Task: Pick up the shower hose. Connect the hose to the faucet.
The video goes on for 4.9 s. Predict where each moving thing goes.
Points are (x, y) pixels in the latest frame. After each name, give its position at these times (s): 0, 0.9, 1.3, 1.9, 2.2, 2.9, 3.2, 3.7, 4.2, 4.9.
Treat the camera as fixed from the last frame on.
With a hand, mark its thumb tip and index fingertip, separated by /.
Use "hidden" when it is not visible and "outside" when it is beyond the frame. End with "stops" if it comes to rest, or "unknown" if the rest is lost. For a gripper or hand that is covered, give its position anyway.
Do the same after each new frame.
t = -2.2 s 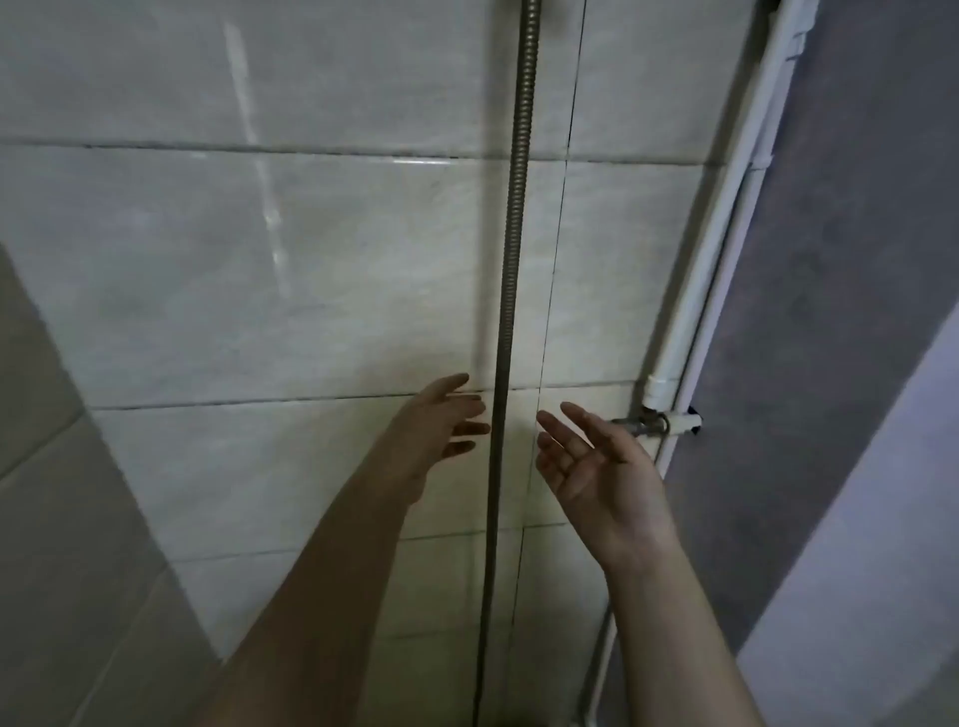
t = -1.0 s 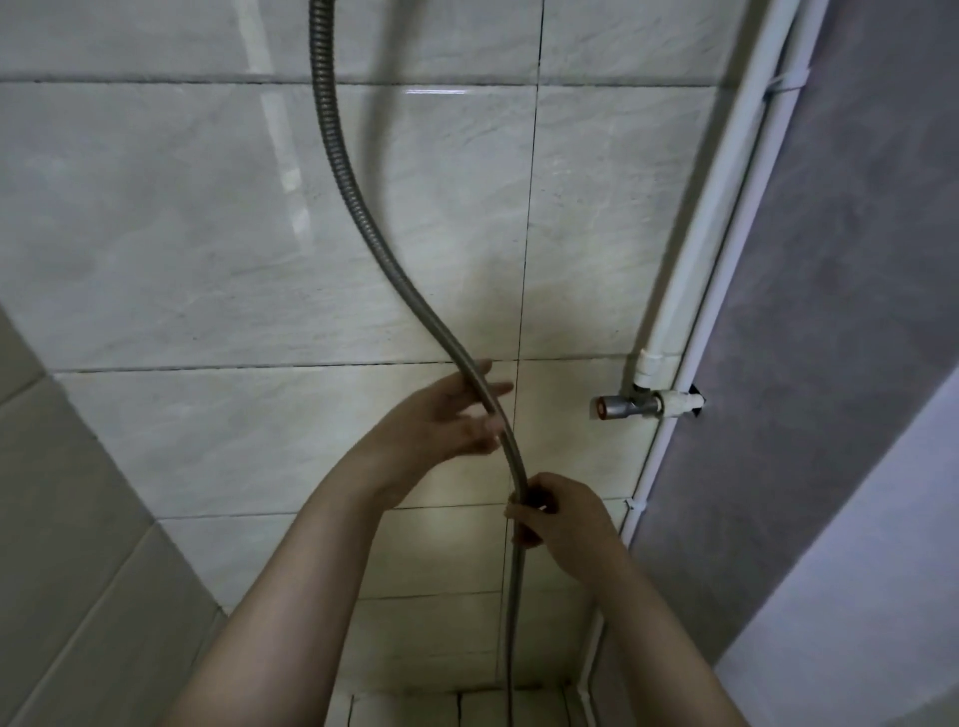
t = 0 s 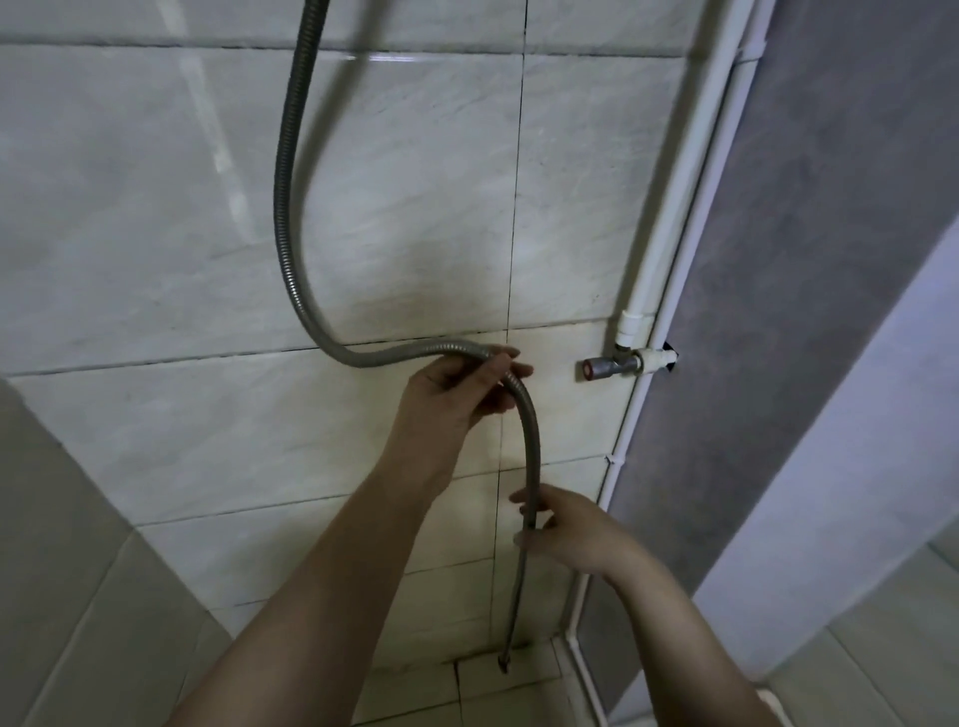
flexible metal shower hose: (367, 360) (382, 458) (373, 421) (453, 439) (463, 474) (372, 458) (374, 519) (604, 489) outside outside
left hand: (503, 363)/(518, 358) (521, 454)/(537, 454) (448, 382)/(466, 364) (403, 462)/(427, 464) (421, 464)/(428, 471) (596, 396)/(617, 380) (695, 395)/(716, 381) outside outside outside
right hand: (515, 534)/(510, 502) (507, 414)/(509, 381) (528, 499)/(525, 488) (566, 429)/(559, 397) (559, 404)/(549, 394) (597, 434)/(580, 441) (696, 437)/(678, 446) outside outside outside

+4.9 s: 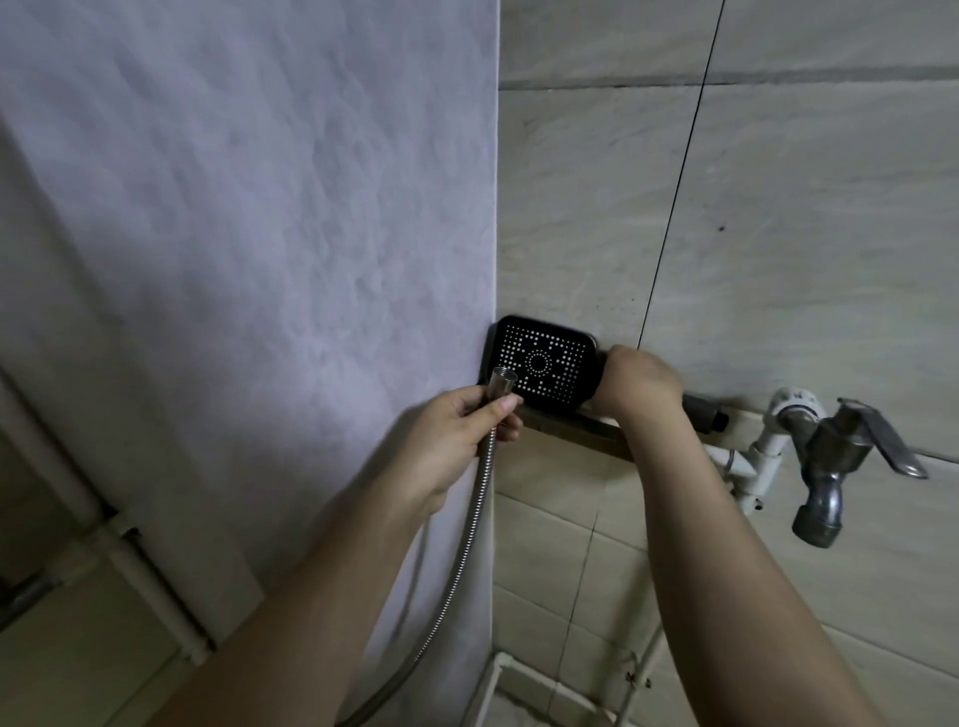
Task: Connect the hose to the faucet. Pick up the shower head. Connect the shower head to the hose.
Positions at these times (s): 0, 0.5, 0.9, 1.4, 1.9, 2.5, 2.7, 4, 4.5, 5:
flexible metal shower hose: (460, 567) (424, 564) outside hidden hidden hidden hidden hidden hidden hidden
black handheld shower head: (577, 375) (562, 347) (462, 325) (229, 505) hidden hidden hidden hidden hidden hidden
left hand: (509, 400)/(523, 403) (471, 432)/(495, 440) (363, 506)/(398, 510) outside unknown
right hand: (605, 386)/(608, 375) (569, 390)/(589, 379) (437, 394)/(453, 393) (131, 607)/(107, 589) unknown

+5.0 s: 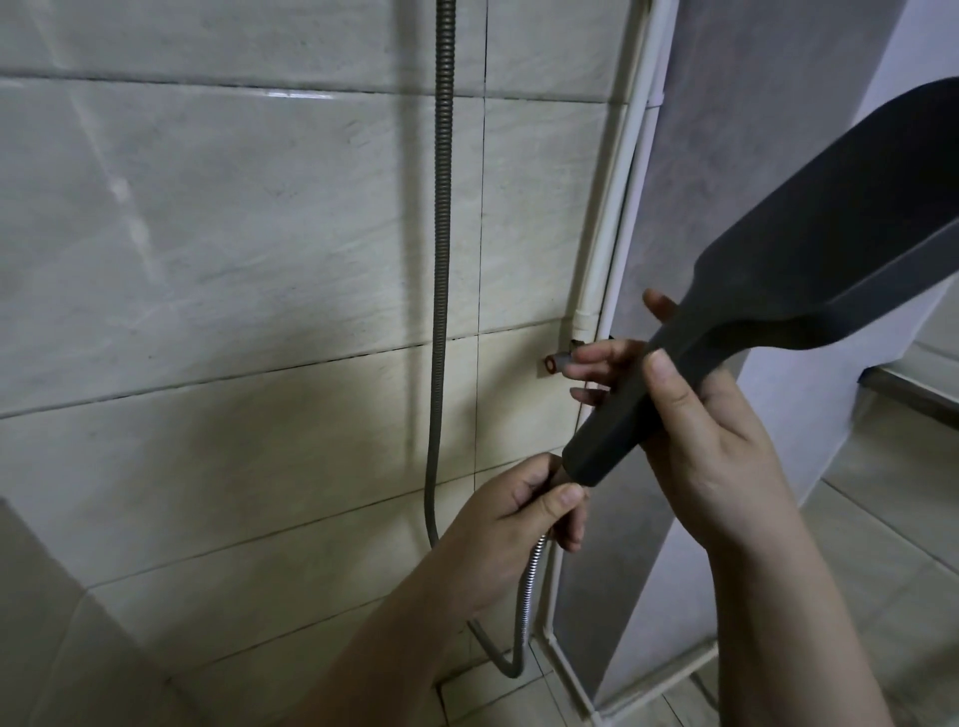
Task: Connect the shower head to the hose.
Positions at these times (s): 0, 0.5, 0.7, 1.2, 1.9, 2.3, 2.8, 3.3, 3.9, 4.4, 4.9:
flexible metal shower hose: (430, 487) (433, 488) (431, 486) (436, 482) (439, 478) (437, 479) (453, 479) (456, 477) (453, 484) (456, 479) (454, 464)
black handheld shower head: (764, 285) (734, 243) (721, 248) (668, 229) (659, 235) (643, 236) (661, 228) (667, 241) (667, 247) (718, 231) (694, 217)
left hand: (574, 491)/(589, 504) (580, 498)/(594, 507) (591, 498)/(601, 511) (587, 494)/(604, 510) (584, 498)/(604, 507) (593, 509)/(613, 518) (585, 495)/(606, 499) (603, 507)/(621, 515) (617, 521)/(642, 525) (588, 487)/(606, 495) (568, 476)/(590, 491)
right hand: (653, 357)/(635, 296) (618, 362)/(630, 334) (614, 345)/(634, 340) (611, 369)/(628, 310) (644, 374)/(633, 319) (655, 358)/(601, 339) (618, 371)/(618, 344) (619, 357)/(599, 346) (609, 360)/(575, 373) (590, 337)/(592, 341) (604, 331)/(578, 324)

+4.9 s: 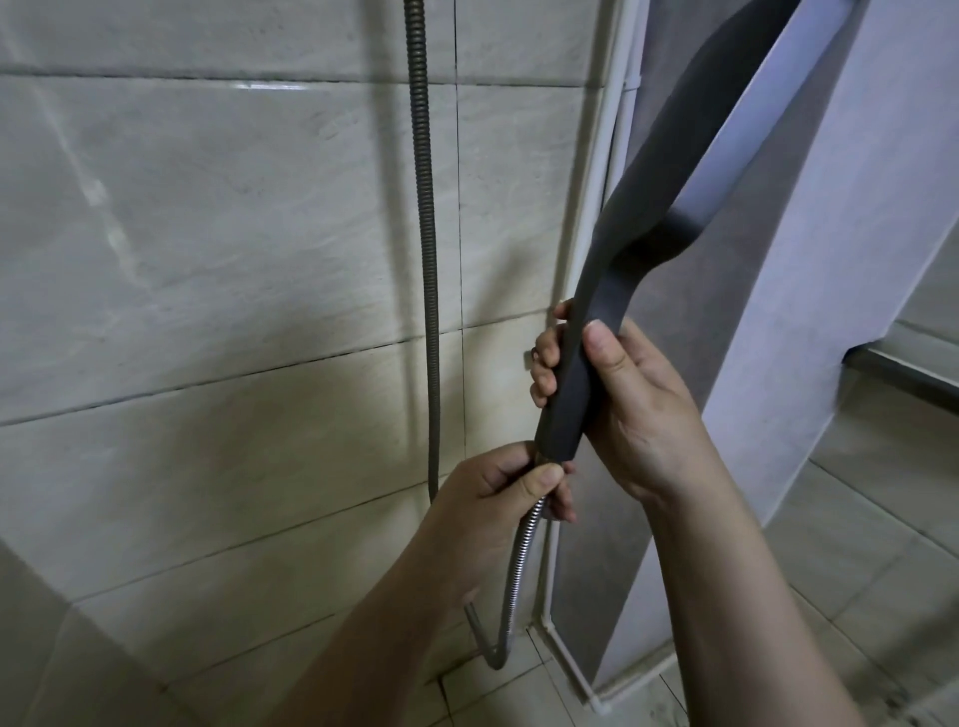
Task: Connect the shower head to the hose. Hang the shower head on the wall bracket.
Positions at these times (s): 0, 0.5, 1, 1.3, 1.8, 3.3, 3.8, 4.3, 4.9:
flexible metal shower hose: (435, 465) (431, 432) (483, 548) (477, 556) (418, 563) outside hidden hidden hidden
black handheld shower head: (667, 202) (613, 181) (579, 163) (582, 154) (525, 112) hidden hidden hidden hidden
left hand: (551, 472)/(573, 486) (532, 439)/(547, 444) (514, 434)/(532, 431) (503, 421)/(514, 405) (413, 377)/(425, 354) unknown
right hand: (580, 324)/(555, 317) (533, 304)/(526, 306) (529, 311)/(501, 296) (521, 296)/(496, 287) (458, 248)/(431, 225) unknown

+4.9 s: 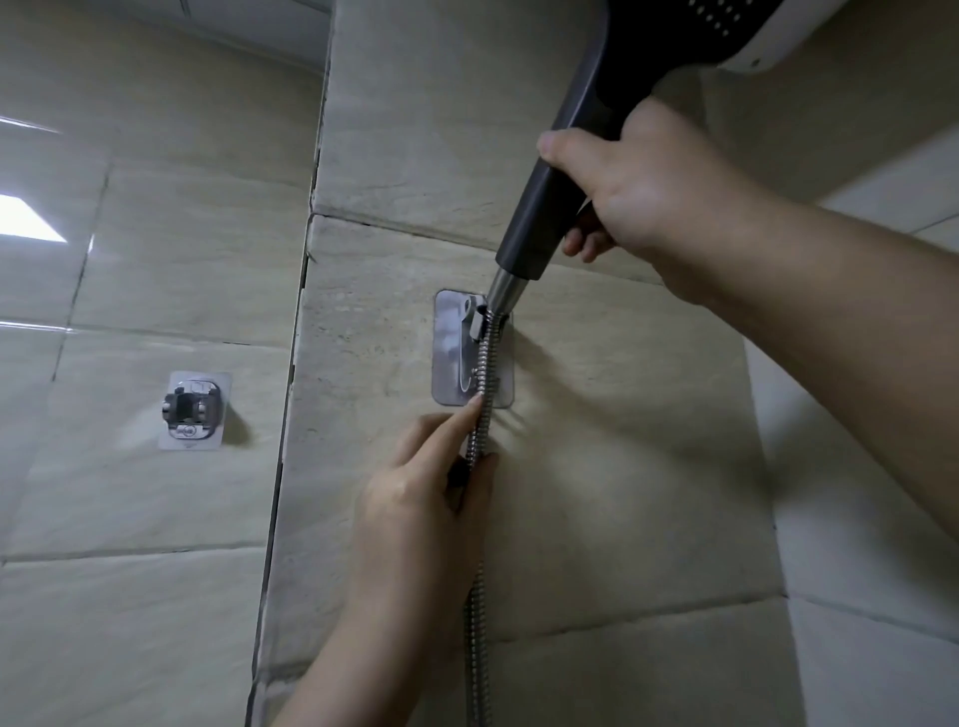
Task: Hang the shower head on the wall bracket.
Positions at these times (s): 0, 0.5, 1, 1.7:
flexible metal shower hose: (477, 592) (477, 653) (490, 626) (469, 646)
black handheld shower head: (622, 67) (610, 64) (583, 86) (554, 104)
left hand: (483, 462)/(483, 397) (479, 482)/(486, 416) (495, 484)/(496, 432) (480, 489)/(484, 454)
right hand: (541, 131)/(569, 147) (527, 144)/(558, 153) (504, 159)/(544, 158) (490, 175)/(537, 170)

